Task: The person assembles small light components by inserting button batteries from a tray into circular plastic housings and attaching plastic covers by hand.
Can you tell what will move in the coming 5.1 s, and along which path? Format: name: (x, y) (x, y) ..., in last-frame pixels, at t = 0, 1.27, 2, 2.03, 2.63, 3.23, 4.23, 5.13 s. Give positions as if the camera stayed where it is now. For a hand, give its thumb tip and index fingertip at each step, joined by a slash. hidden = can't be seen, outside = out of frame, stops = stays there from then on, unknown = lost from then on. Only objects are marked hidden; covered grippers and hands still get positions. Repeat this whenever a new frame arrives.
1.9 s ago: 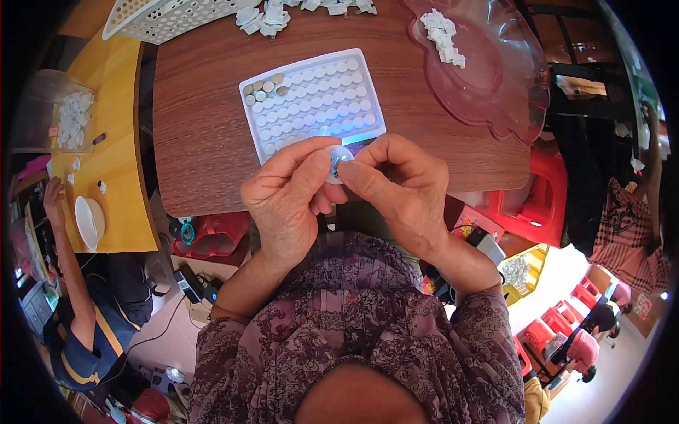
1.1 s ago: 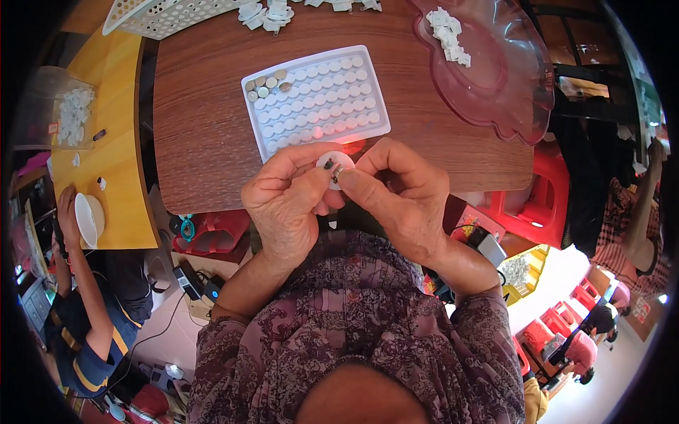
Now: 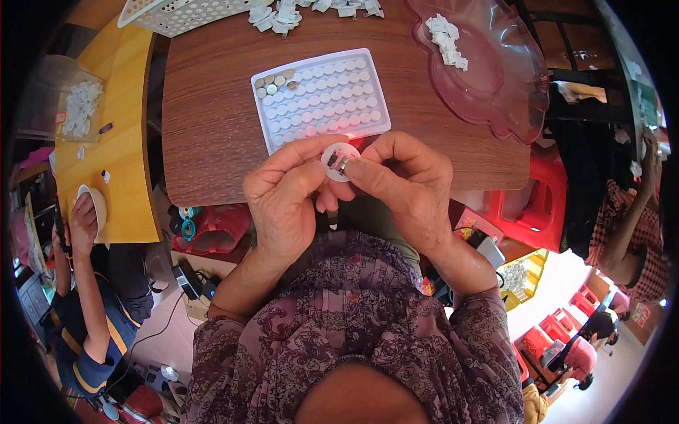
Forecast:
round white light housing: (341, 162) (286, 270) (260, 271) (260, 271) (271, 241) (280, 239) (284, 234) (208, 221)
left hand: (315, 159)/(335, 140) (292, 243)/(295, 210) (272, 259)/(257, 222) (273, 259)/(258, 223) (275, 233)/(270, 193) (265, 218)/(274, 193) (271, 214)/(277, 193) (209, 221)/(201, 196)
right hand: (355, 162)/(362, 171) (312, 246)/(304, 234) (288, 240)/(284, 248) (289, 241)/(285, 249) (294, 221)/(287, 220) (304, 224)/(300, 224) (305, 223)/(302, 218) (293, 221)/(282, 210)

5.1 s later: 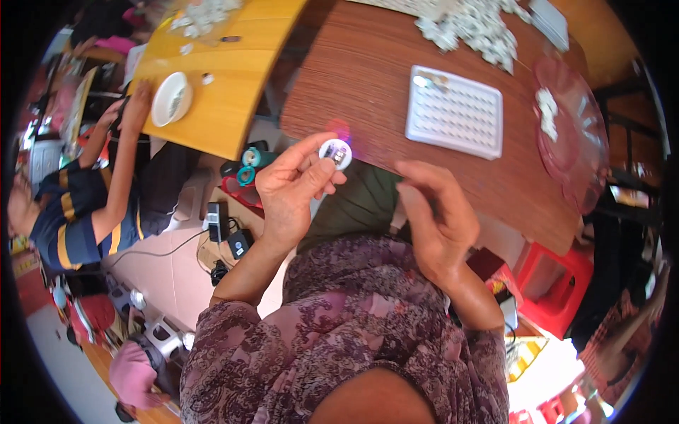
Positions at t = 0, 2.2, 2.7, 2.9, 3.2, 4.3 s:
round white light housing: (335, 154) (225, 80) (230, 72) stops
round white light housing: hidden hidden hidden hidden (447, 41) (473, 135)
left hand: (327, 157)/(327, 134) (224, 85)/(215, 75) (300, 81)/(298, 56) (406, 60)/(414, 41) (434, 47)/(442, 40) (444, 160)/(470, 142)
right hand: (409, 192)/(412, 175) (448, 202)/(446, 194) (459, 192)/(457, 182) (515, 180)/(515, 171) (514, 183)/(517, 175) (487, 143)/(481, 141)

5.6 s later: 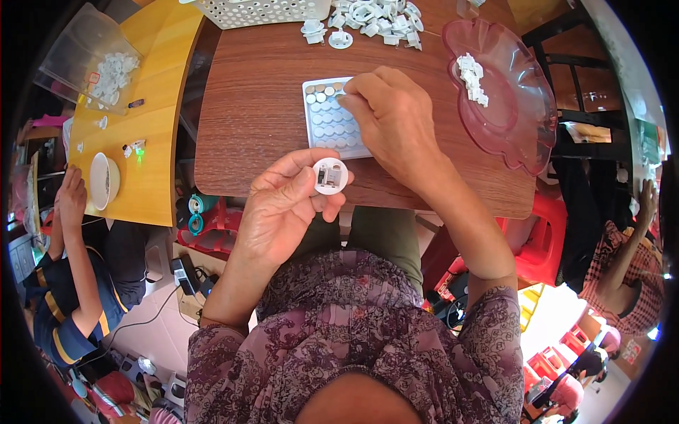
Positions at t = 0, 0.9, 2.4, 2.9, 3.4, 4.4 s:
round white light housing: (330, 176) (320, 165) (349, 180) (335, 175) (324, 169) (334, 166)
silver button battery: (339, 99) (343, 121) (351, 180) (338, 176) (326, 170) (334, 168)
silver button battery: (338, 87) (338, 87) (338, 87) (338, 87) (338, 90) (339, 164)
left hand: (304, 166)/(331, 153) (294, 156)/(322, 146) (333, 182)/(346, 161) (312, 172)/(333, 157) (300, 164)/(322, 151) (311, 165)/(331, 148)
right hand: (352, 99)/(355, 93) (356, 125)/(362, 120) (359, 174)/(370, 173) (355, 80)/(351, 70) (353, 92)/(352, 86) (355, 176)/(357, 156)

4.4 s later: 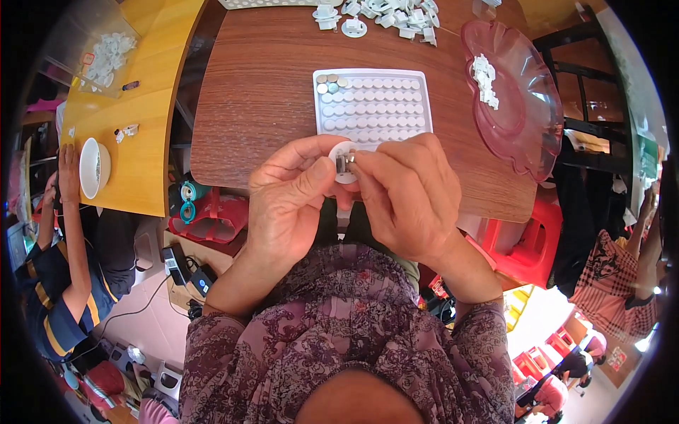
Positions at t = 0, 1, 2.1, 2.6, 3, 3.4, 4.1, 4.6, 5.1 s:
round white light housing: (345, 162) (359, 188) (359, 170) (359, 170) (361, 171) (366, 166) (382, 174) (389, 170) (381, 168)
silver button battery: (351, 160) (365, 187) (364, 173) (364, 173) (366, 174) (371, 168) (391, 176) (399, 175) (391, 173)
left hand: (321, 160)/(341, 142) (348, 198)/(355, 167) (345, 177)/(357, 144) (341, 172)/(353, 145) (343, 171)/(358, 147) (347, 165)/(363, 142) (376, 167)/(380, 150) (380, 160)/(390, 149) (374, 158)/(384, 149)
right hand: (365, 174)/(372, 154) (377, 194)/(383, 179) (377, 167)/(380, 158) (377, 172)/(381, 162) (378, 171)/(380, 163) (382, 167)/(387, 160) (398, 180)/(403, 168) (507, 104)/(509, 95) (509, 115)/(517, 110)

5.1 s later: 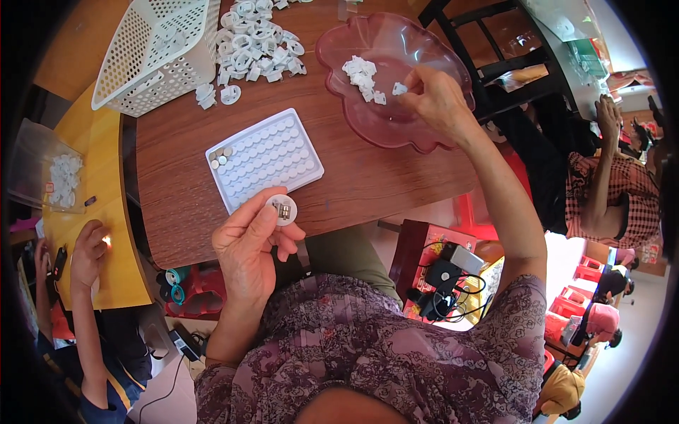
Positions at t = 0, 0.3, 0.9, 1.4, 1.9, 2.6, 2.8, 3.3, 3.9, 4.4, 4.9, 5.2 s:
round white light housing: (281, 210) (278, 176) (250, 175) (249, 184) (274, 198) (283, 205) (284, 206) (284, 211) stops
silver button battery: (286, 212) (283, 177) (255, 175) (255, 182) (279, 197) hidden hidden hidden hidden hidden hidden hidden
small white plastic cover: (399, 89) (354, 131) (283, 198) (284, 198) (290, 197) (284, 207) (284, 208) (286, 212) hidden hidden (287, 218) (283, 215)
left hand: (267, 205)/(281, 191) (294, 196)/(277, 158) (273, 190)/(246, 155) (276, 206)/(244, 165) (289, 220)/(269, 179) (292, 219)/(283, 185) (291, 219)/(284, 186) unknown
right hand: (407, 97)/(414, 88) (371, 140)/(376, 119) (294, 212)/(281, 191) (297, 196)/(289, 187) (302, 192)/(297, 187) (303, 199)/(290, 195) (302, 202)/(284, 196) (303, 219)/(287, 205) (307, 228)/(299, 211) (303, 206)/(296, 199) (296, 217)/(300, 207) (289, 216)/(289, 210)

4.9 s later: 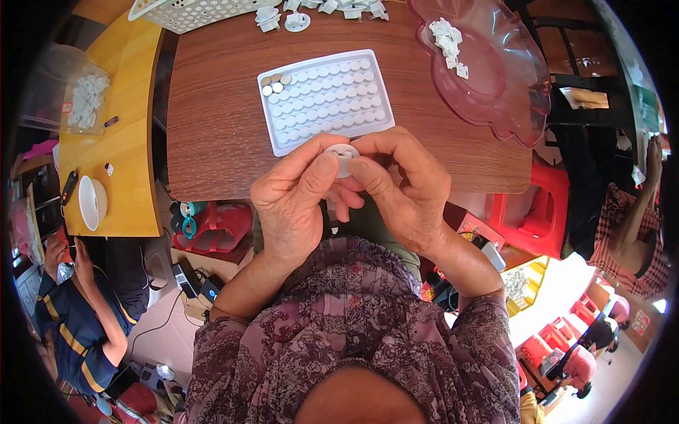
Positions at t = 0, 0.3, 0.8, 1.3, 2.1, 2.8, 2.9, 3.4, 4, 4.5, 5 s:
round white light housing: (341, 160) (339, 157) (321, 146) hidden hidden hidden hidden hidden hidden hidden hidden
round white light housing: (297, 22) (297, 22) (297, 22) (297, 22) (297, 47) (298, 90) (300, 95) (309, 150) (284, 178) (275, 174) (291, 167)
silver button battery: (285, 79) (285, 79) (285, 79) (285, 79) (285, 79) (285, 79) (285, 79) (285, 79) (285, 79) (285, 78) (302, 158)
small white plastic cover: (343, 163) (340, 158) (323, 148) hidden hidden hidden hidden hidden hidden hidden hidden
left hand: (328, 156)/(344, 138) (325, 156)/(336, 135) (303, 138)/(300, 117) outside (293, 16)/(298, 11) (276, 86)/(291, 68) (277, 91)/(292, 73) (275, 132)/(303, 126) (259, 175)/(291, 157) (246, 166)/(284, 156) (260, 159)/(293, 147)
right hand: (353, 165)/(361, 154) (346, 161)/(349, 154) (342, 152)/(341, 140) (364, 112)/(361, 98) (340, 106)/(339, 94) (352, 93)/(351, 75) (350, 95)/(348, 77) (331, 138)/(325, 131) (312, 82)/(311, 71) (295, 78)/(296, 71) (316, 156)/(314, 145)

